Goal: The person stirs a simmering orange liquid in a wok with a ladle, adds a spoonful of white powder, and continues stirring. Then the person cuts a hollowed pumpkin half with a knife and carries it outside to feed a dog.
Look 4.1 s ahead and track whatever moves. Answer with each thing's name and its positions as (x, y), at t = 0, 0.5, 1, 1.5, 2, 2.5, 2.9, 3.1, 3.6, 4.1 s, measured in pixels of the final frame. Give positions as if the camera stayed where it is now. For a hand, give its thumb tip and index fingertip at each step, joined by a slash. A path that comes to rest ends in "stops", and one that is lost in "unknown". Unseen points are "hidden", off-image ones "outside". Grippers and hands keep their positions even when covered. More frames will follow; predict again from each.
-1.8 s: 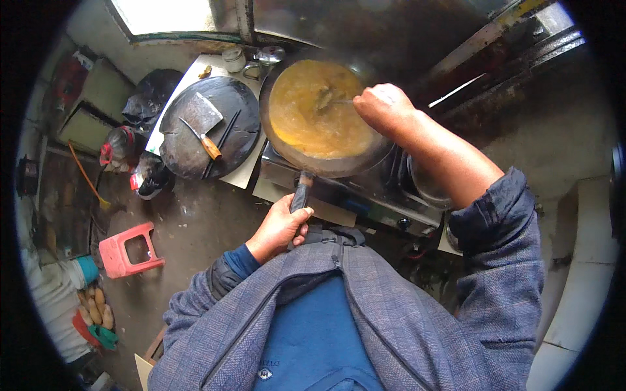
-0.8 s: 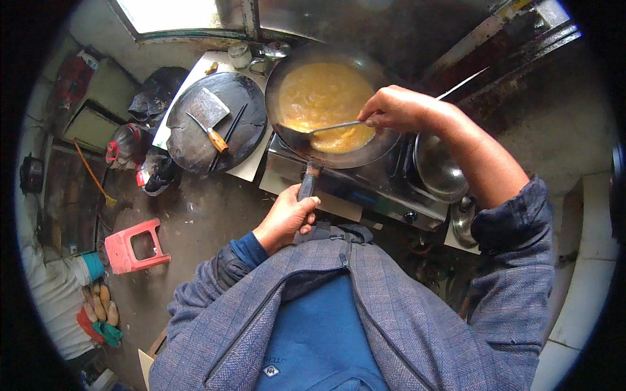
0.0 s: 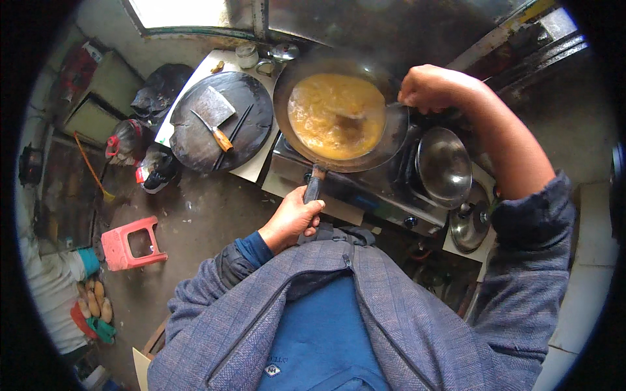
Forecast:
metal spatula: (366, 112) (386, 126) (335, 101) (394, 128) (353, 132) (346, 94) (390, 112) (401, 139) (356, 121) (348, 94)
right hand: (411, 106)/(409, 105) (424, 122)/(419, 118) (387, 110)/(378, 102) (436, 110)/(432, 111) (389, 124)/(390, 126) (384, 103)/(380, 101) (429, 102)/(428, 102) (437, 121)/(434, 119) (388, 124)/(384, 124) (396, 98)/(394, 98)

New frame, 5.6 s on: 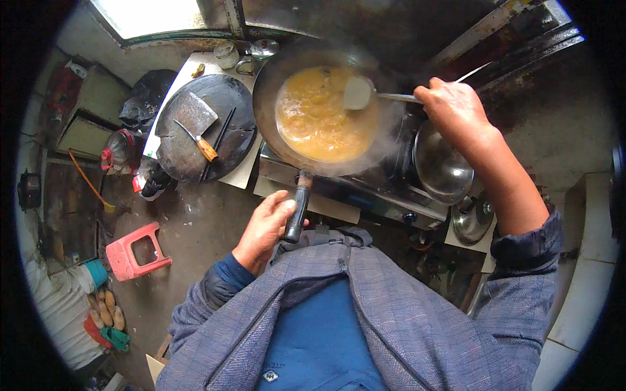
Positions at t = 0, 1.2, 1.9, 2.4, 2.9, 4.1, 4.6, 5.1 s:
metal spatula: (379, 96) (365, 114) (396, 115) (393, 114) (388, 112) (375, 122) (446, 128) (451, 172)
left hand: (290, 203)/(289, 195) (270, 239)/(272, 244) (280, 264)/(273, 263) (277, 273)/(274, 274) (271, 271)/(267, 269) (247, 256)/(235, 249) (261, 268)/(249, 262) (287, 277)/(276, 276)
right hand: (430, 106)/(425, 99) (426, 162)/(422, 145) (498, 167)/(489, 138) unknown

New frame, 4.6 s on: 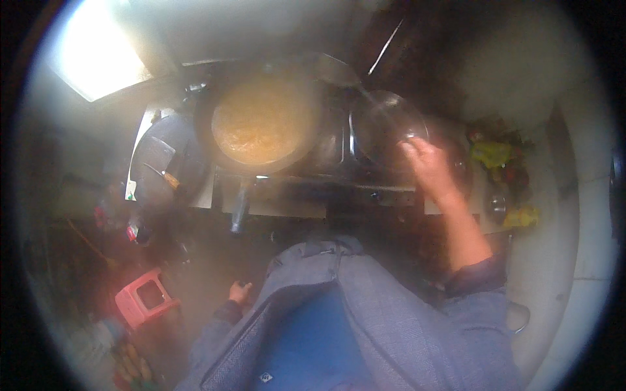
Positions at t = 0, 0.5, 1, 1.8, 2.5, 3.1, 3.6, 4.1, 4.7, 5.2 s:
metal spatula: (364, 94) (401, 140) (392, 144) hidden hidden hidden hidden hidden hidden hidden
cleaver with wooden handle: (159, 161) (159, 161) (159, 161) (159, 161) (159, 161) (159, 161) (159, 161) (159, 161) (178, 156) (84, 170)
black stove knob: hidden (258, 188) (258, 188) (275, 170) (281, 162) (292, 151) (286, 158) (248, 199) hidden hidden
left hand: (252, 284)/(241, 282) (277, 287)/(269, 289) (289, 298)/(280, 301) (291, 321)/(271, 326) (291, 319)/(271, 324) (291, 319)/(271, 325) (290, 319)/(271, 325) (274, 335)/(276, 332) (248, 350)/(248, 352) (268, 357)/(273, 361)
right hand: (406, 145)/(405, 142) (424, 176)/(429, 162) (387, 184)/(390, 167) (278, 176)/(294, 171) (280, 166)/(297, 171) (287, 160)/(304, 161) (280, 171)/(297, 176) (241, 234)/(254, 228) (196, 155)/(190, 136) (105, 186)/(102, 170)

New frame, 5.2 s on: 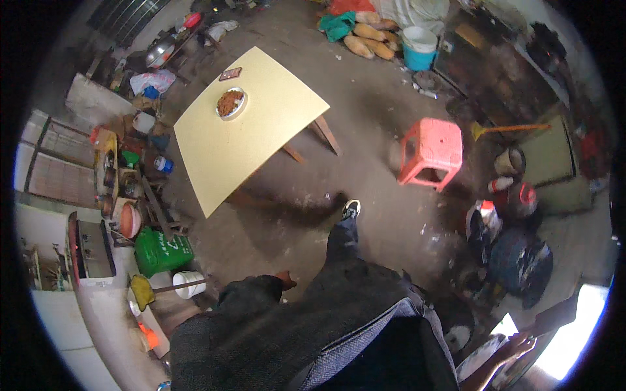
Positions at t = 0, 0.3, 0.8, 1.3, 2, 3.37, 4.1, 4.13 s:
cleaver with wooden handle: (552, 319) (531, 207) (478, 75) outside hidden outside (199, 2) (198, 4)
left hand: (299, 283)/(289, 271) (321, 198)/(313, 190) (327, 74)/(321, 78) (285, 43)/(282, 53) (246, 17)/(242, 24) (197, 2)/(192, 7) (194, 16)/(187, 22) (194, 17)/(187, 22)
right hand: (524, 335)/(532, 335) (515, 222)/(515, 229) (480, 89)/(487, 91) (360, 1)/(366, 0) (342, 9)/(348, 11) outside outside outside

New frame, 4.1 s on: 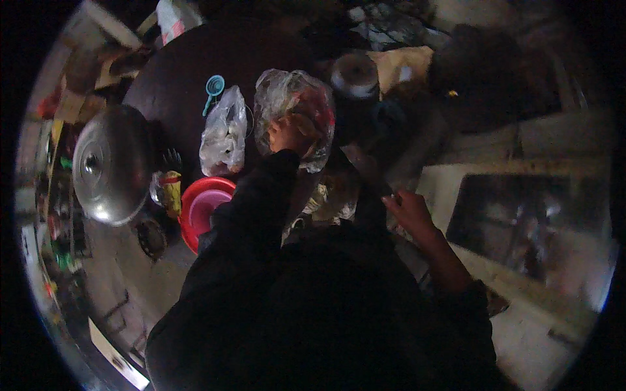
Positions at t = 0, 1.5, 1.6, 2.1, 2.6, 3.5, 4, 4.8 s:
cleaver with wooden handle: (366, 168) (328, 102) (330, 100) (347, 87) (296, 75) (298, 33) (312, 58) (261, 155)
hollowed pumpkin half: (301, 128) (281, 161) (281, 163) (286, 174) hidden hidden (291, 159) (296, 150)
clear plastic bag with red print: (294, 100) (292, 106) (292, 106) (299, 111) (306, 124) (307, 89) (286, 103) (286, 103)
left hand: (315, 138)/(288, 115) (258, 185)/(269, 170) (258, 186)/(269, 171) (268, 195)/(278, 178) unknown
right hand: (385, 199)/(394, 202) (341, 107)/(354, 106) (343, 106)/(355, 105) (364, 108)/(367, 107) (311, 102)/(316, 98) (312, 60)/(317, 56) (331, 85)/(333, 81) (309, 151)/(293, 139)

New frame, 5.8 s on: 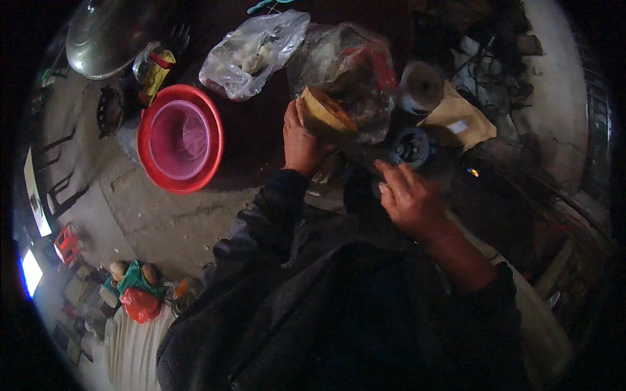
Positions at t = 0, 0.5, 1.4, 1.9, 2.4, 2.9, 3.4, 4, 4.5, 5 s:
cleaver with wooden handle: (342, 145) (336, 134) (306, 114) (312, 113) (324, 118) (347, 127) (343, 125) (333, 116) (345, 126) (340, 129)
left hand: (334, 143)/(306, 98) (340, 136)/(304, 101) (337, 123)/(302, 107) (331, 115)/(306, 103) (339, 118)/(309, 100) (346, 137)/(312, 103) (339, 138)/(309, 99) (323, 135)/(296, 97) (318, 138)/(299, 95) (316, 134)/(301, 93)
right hand: (386, 186)/(380, 163) (379, 173)/(378, 153) (348, 140)/(350, 135) (338, 130)/(346, 123) (362, 133)/(363, 127) (391, 161)/(390, 152) (371, 142)/(372, 136) (364, 122)/(362, 114) (385, 148)/(385, 145) (362, 129)/(362, 128)

